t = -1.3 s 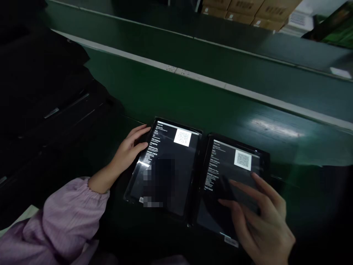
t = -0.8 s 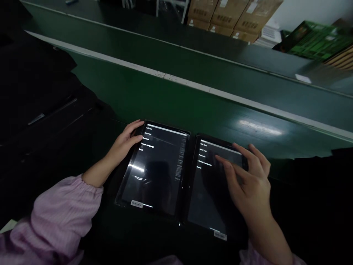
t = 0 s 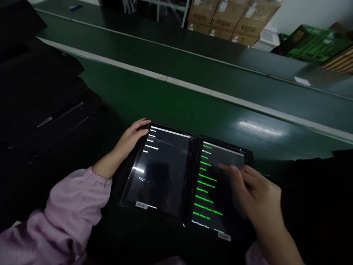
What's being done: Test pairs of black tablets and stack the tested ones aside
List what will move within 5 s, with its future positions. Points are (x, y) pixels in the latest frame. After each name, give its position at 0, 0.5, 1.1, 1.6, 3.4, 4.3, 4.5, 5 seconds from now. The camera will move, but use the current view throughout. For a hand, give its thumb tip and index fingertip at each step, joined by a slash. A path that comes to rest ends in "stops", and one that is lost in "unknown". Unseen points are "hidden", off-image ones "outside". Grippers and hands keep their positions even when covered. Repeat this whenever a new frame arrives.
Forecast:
left hand: (149, 129)/(152, 122) (147, 138)/(151, 120) (149, 142)/(152, 120) (147, 137)/(150, 119) unknown

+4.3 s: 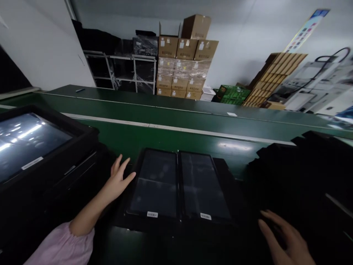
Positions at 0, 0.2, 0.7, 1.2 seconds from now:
left hand: (135, 170)/(132, 159) (167, 160)/(167, 151) (178, 157)/(177, 149) (179, 155)/(180, 150)
right hand: (259, 213)/(257, 206) (215, 165)/(215, 160) (204, 158)/(203, 155) (214, 168)/(216, 165)

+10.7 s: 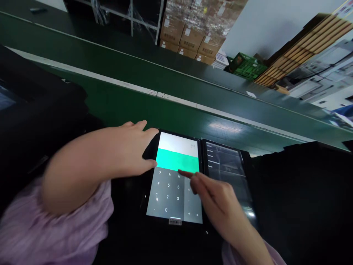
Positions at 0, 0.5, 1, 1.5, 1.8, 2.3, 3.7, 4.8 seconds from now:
left hand: (156, 167)/(158, 137) (160, 171)/(166, 134) (160, 164)/(163, 127) (162, 144)/(156, 130) (163, 133)/(150, 121) (168, 141)/(156, 128) (164, 142)/(157, 124) (168, 134)/(161, 126)
right hand: (192, 176)/(183, 185) (203, 172)/(194, 183) (201, 168)/(197, 183) (227, 165)/(215, 170) (237, 160)/(222, 164) (268, 163)/(242, 162) (259, 167)/(239, 171) (244, 162)/(234, 173)

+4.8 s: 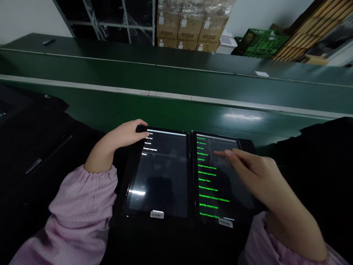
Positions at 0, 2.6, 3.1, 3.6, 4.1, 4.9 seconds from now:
black foam tray with two tablets: hidden outside (111, 181) (187, 171) stops
right hand: (225, 153)/(221, 165) (0, 179)/(54, 133) unknown

